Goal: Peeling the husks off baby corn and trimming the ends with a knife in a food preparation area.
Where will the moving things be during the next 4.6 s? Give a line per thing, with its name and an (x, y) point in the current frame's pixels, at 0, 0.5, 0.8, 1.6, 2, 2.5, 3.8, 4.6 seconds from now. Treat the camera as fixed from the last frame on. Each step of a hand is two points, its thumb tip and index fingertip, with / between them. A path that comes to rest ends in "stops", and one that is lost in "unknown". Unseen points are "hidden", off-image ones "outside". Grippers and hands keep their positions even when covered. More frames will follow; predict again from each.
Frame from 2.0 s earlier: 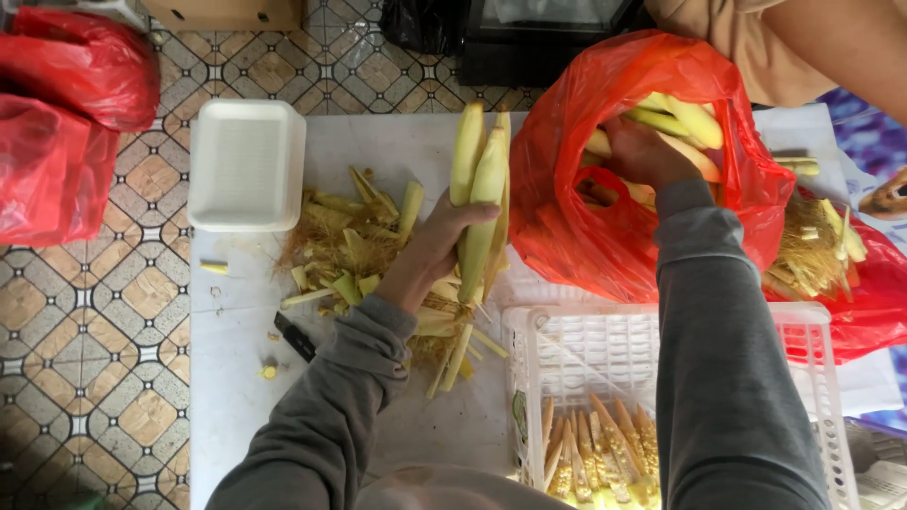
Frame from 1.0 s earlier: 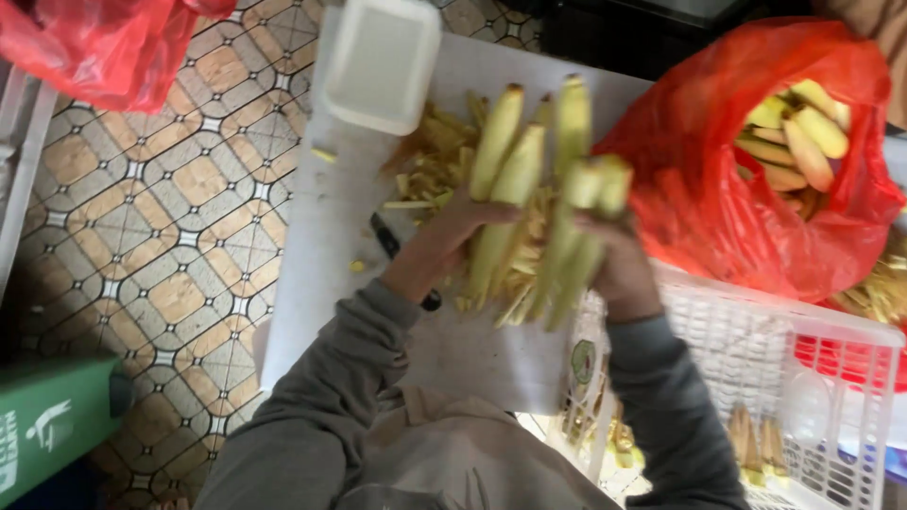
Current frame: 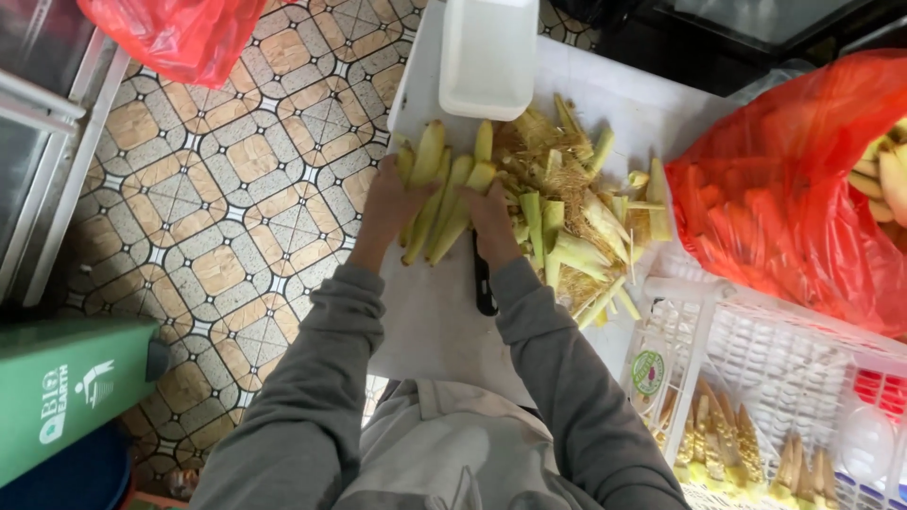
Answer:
bunch of unpeeled baby corn: (419, 181) (419, 194) (409, 209) stops
left hand: (449, 186)/(401, 160) (402, 188)/(399, 172) (399, 187)/(393, 170) (415, 195)/(416, 181) (410, 192)/(408, 179) (408, 166)/(409, 160) (876, 276)/(876, 225) (467, 215)/(442, 183)
right hand: (442, 178)/(472, 169) (480, 223)/(495, 207) (700, 269)/(691, 240) (853, 199)/(830, 170) (868, 170)/(833, 173) (853, 175)/(816, 184) unknown

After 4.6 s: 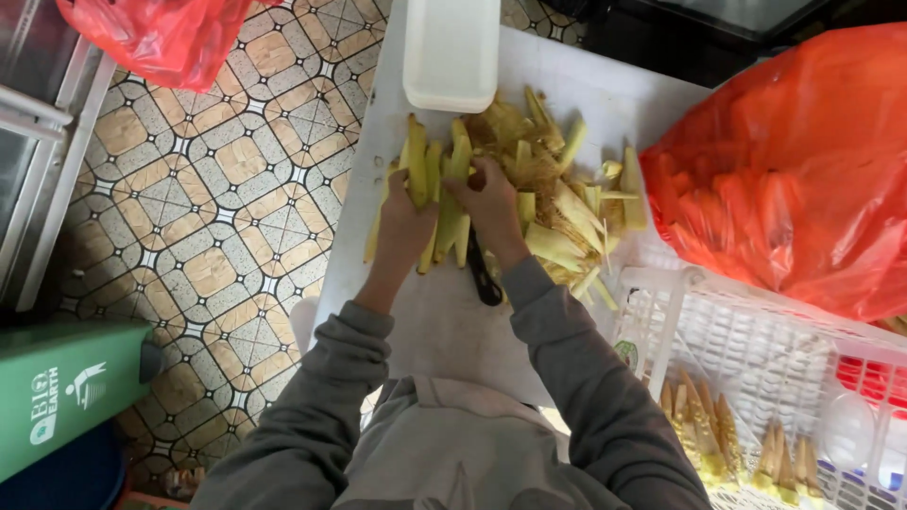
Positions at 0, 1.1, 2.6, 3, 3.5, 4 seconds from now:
handful of unpeeled baby corn: hidden hidden hidden (580, 251) (428, 200) (439, 192)
left hand: (434, 205)/(409, 173) (395, 191)/(392, 193) (400, 193)/(394, 196) (461, 218)/(469, 211) (425, 191)/(403, 174) (433, 193)/(421, 180)
right hand: (445, 174)/(468, 162) outside (827, 269)/(836, 232) (613, 247)/(624, 203) (425, 168)/(460, 146) (457, 183)/(467, 169)

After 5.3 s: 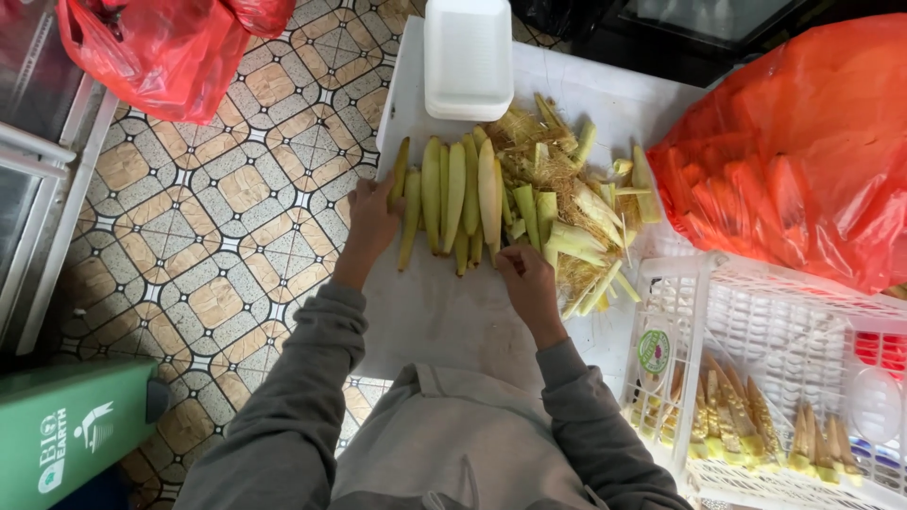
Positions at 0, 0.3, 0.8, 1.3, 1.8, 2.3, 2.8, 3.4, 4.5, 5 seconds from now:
black utility knife: (512, 269) (512, 269) (512, 269) (511, 259) (566, 291) (611, 340) (580, 316) (603, 301) stops
single baby corn in husk: (411, 215) (410, 203) (404, 213) (430, 249) (472, 288) (473, 283) (498, 288) (548, 280) (554, 287) (554, 287)
left hand: (403, 201)/(392, 178) (422, 238)/(397, 215) (405, 231)/(397, 240) (418, 292)/(422, 257) (457, 277)/(489, 265) (469, 254)/(498, 251) (491, 261)/(513, 256) (528, 292)/(543, 252) (538, 300)/(554, 257) (537, 301)/(553, 255)
right hand: (499, 257)/(500, 255) (528, 283)/(528, 284) (545, 293)/(546, 298) (504, 277)/(523, 261) (583, 315)/(577, 306) (602, 333)/(585, 322) (576, 330)/(565, 307) (624, 304)/(627, 286) (652, 300)/(647, 292) (659, 298)/(643, 291)

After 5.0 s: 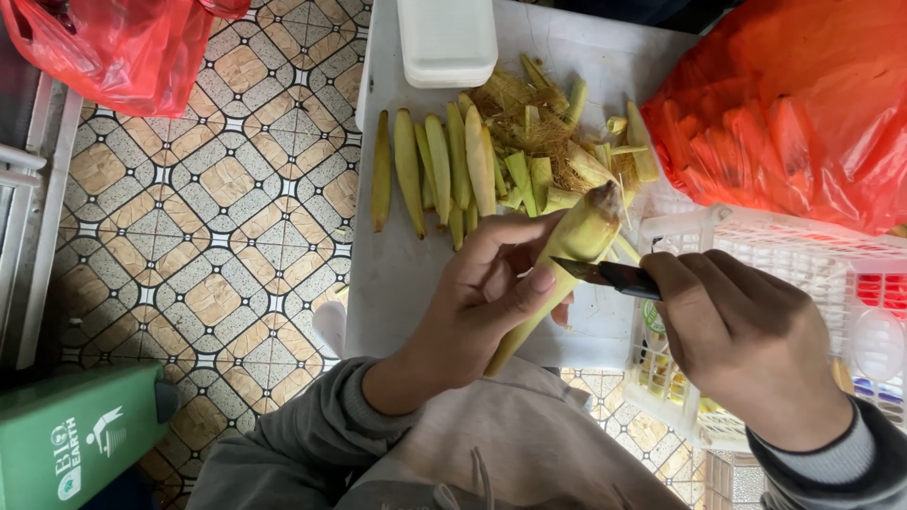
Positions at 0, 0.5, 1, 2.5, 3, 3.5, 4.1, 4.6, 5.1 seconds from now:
black utility knife: (621, 278) (613, 275) (613, 278) (612, 306) (614, 319) (620, 329) (619, 327) (630, 317) (631, 332)
single baby corn in husk: (563, 264) (556, 260) (555, 263) (549, 278) (556, 287) (560, 294) (560, 288) (571, 277) (575, 288)
left hand: (546, 281)/(560, 230) (540, 284)/(539, 236) (536, 276)/(539, 244) (541, 320)/(546, 259) (536, 329)/(558, 268) (530, 332)/(564, 281) (544, 334)/(543, 287) (564, 342)/(560, 274) (542, 337)/(557, 278)
right hand: (673, 266)/(656, 260) (685, 263)/(656, 259) (677, 269)/(653, 261) (676, 293)/(652, 283) (691, 296)/(658, 289) (688, 308)/(661, 295) (685, 302)/(664, 299) (691, 297)/(682, 299) (675, 310)/(678, 306)

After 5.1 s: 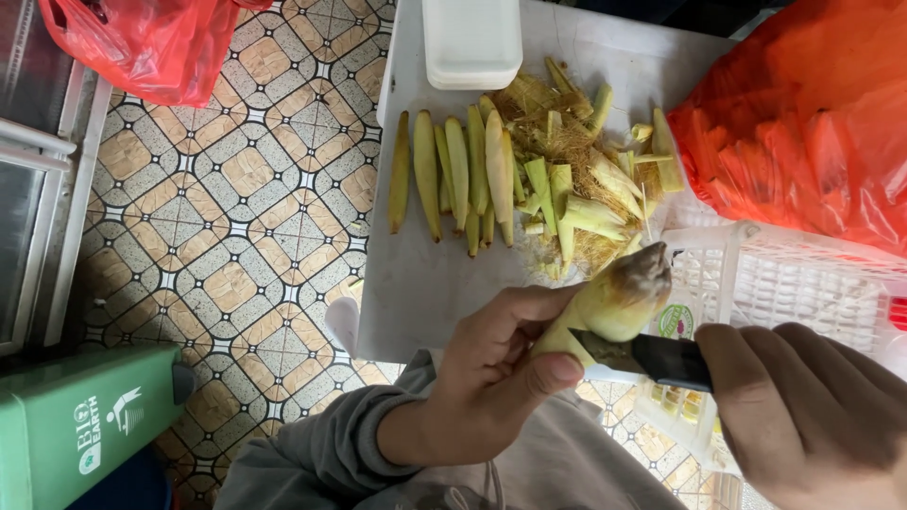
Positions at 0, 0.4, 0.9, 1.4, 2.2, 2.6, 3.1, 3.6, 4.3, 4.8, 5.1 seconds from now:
black utility knife: (659, 358) (658, 358) (666, 371) (671, 363) (673, 420) (673, 412) (681, 413) (677, 432) (684, 435) (697, 422) (849, 272)
single baby corn in husk: (602, 312) (597, 313) (605, 320) (596, 305) (615, 354) (595, 353) (593, 359) (598, 373) (585, 389) (596, 389) (532, 315)
left hand: (567, 362)/(583, 298) (598, 412)/(551, 315) (581, 391)/(540, 343) (560, 366)/(557, 316) (545, 388)/(582, 349) (569, 427)/(579, 342) (546, 409)/(589, 357) (535, 399)/(602, 358) (518, 396)/(600, 403) (542, 384)/(613, 419) (495, 306)/(586, 342)
right hand: (708, 338)/(711, 334) (720, 342)/(709, 333) (734, 351)/(717, 342) (686, 432)/(721, 336) (686, 472)/(730, 374) (689, 478)/(734, 365) (703, 480)/(748, 367) (691, 478)/(748, 378) outside/(742, 371) outside/(745, 363) (837, 275)/(822, 278)

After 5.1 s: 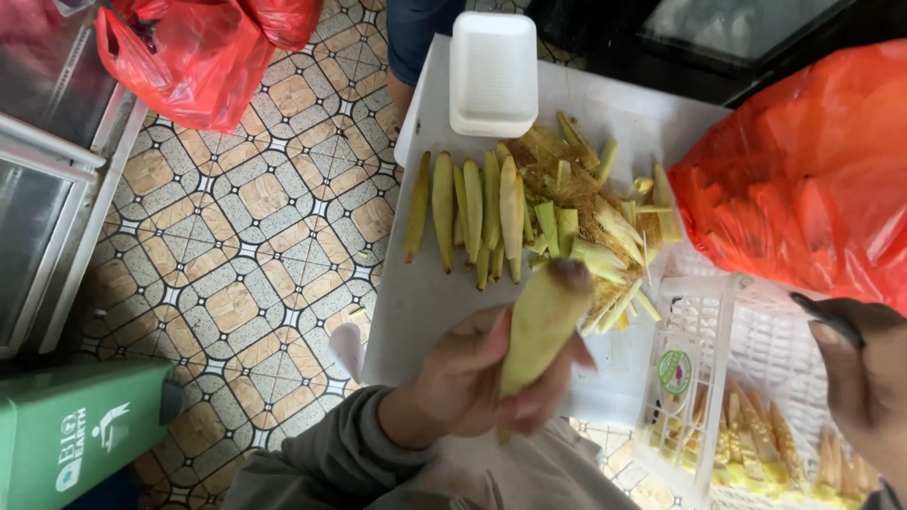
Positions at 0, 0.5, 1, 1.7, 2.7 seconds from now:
black utility knife: (829, 319) (689, 330) (633, 304) (620, 300) (596, 303)
single baby corn in husk: (541, 333) (584, 261) (608, 243) (599, 245) (585, 229)
left hand: (508, 323)/(589, 360) (567, 246)/(606, 258) (598, 246)/(608, 234) (597, 255)/(587, 254) (577, 233)/(582, 230)
right hand: (818, 320)/(805, 324) (686, 330)/(685, 307) (630, 340)/(637, 328) (616, 336)/(628, 322) (595, 342)/(604, 330)

